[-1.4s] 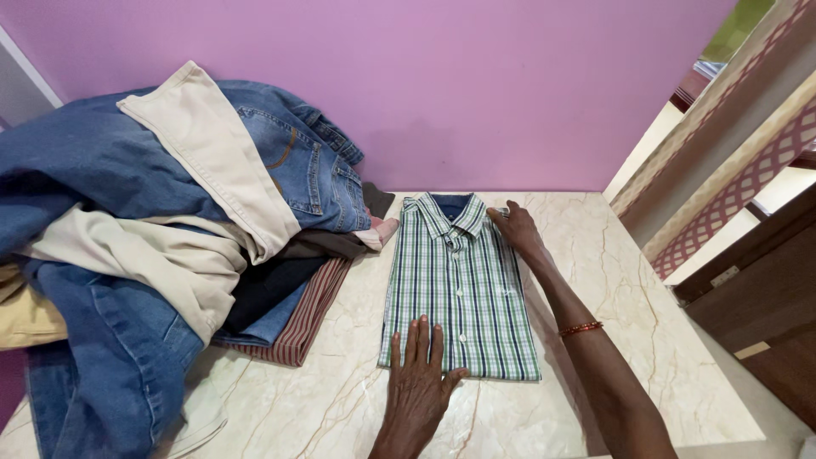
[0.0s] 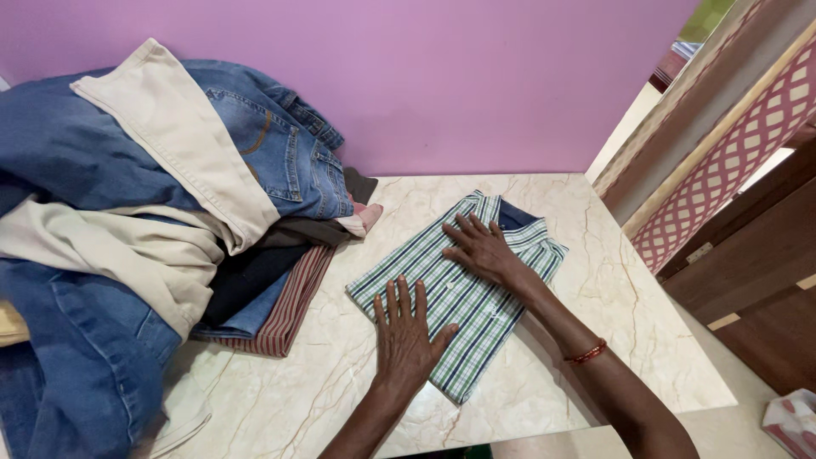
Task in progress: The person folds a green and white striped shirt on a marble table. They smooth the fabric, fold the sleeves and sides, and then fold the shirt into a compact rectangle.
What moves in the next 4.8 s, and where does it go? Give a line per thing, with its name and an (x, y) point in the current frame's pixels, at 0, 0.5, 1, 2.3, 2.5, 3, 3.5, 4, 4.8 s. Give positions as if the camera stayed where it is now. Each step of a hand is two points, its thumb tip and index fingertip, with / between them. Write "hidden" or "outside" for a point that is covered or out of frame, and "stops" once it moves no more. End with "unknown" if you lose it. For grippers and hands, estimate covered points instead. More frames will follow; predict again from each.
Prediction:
left hand: (456, 321)/(416, 281) (428, 315)/(394, 281) (377, 293)/(354, 278) (379, 296)/(377, 300) (389, 293)/(389, 298) (402, 247)/(403, 259) (416, 217)/(414, 216) (416, 209)/(414, 192) (416, 213)/(405, 202)
right hand: (449, 251)/(450, 222) (483, 215)/(487, 203) (515, 222)/(540, 213) (453, 350)/(421, 318) (459, 369)/(416, 340) (495, 247)/(517, 234) (491, 224)/(490, 221) (504, 216)/(516, 184) (501, 217)/(514, 201)

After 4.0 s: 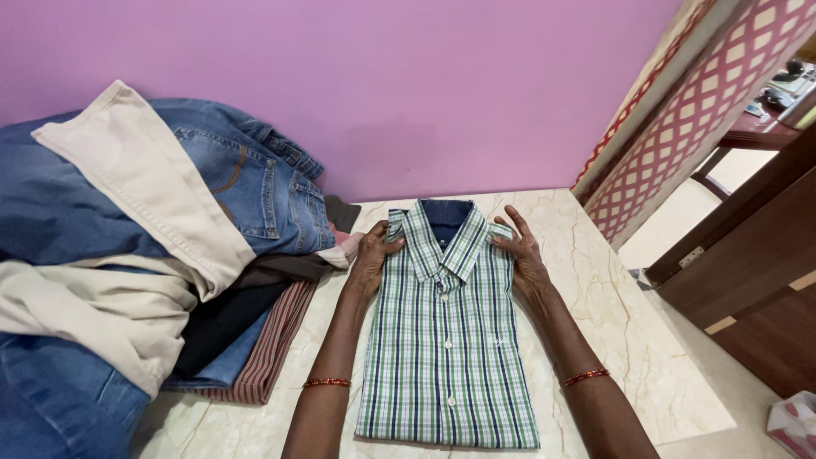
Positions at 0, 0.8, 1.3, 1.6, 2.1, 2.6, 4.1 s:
green and white plaid shirt: (447, 325) (457, 322) (458, 324) (458, 324) (460, 321) (471, 319) (492, 314)
left hand: (403, 240)/(400, 223) (404, 244)/(392, 232) (480, 332)/(460, 311) (473, 333)/(455, 310) (476, 330)/(459, 308) (478, 328)/(461, 308) (464, 313)/(432, 278)
right hand: (494, 243)/(504, 209) (491, 243)/(504, 226) (461, 264)/(456, 249) (464, 235)/(461, 226) (496, 248)/(506, 260) (495, 275)/(512, 289) (514, 261)/(533, 235)

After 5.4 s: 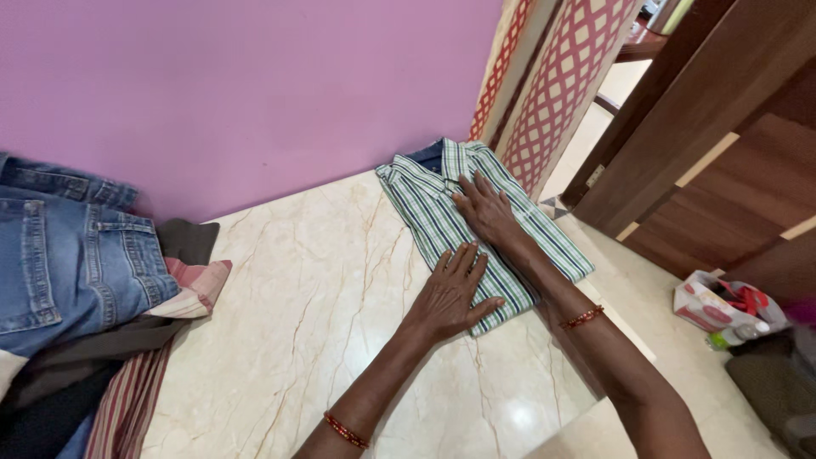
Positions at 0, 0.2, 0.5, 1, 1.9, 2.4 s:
left hand: (503, 302)/(479, 254) (500, 341)/(495, 285) (498, 339)/(507, 301) (486, 359)/(479, 308) (472, 342)/(464, 306) (476, 342)/(466, 305)
right hand: (457, 199)/(465, 176) (480, 248)/(487, 221) (531, 255)/(534, 229) (514, 293)/(517, 262) (384, 184)/(391, 164) (390, 163)/(392, 160)

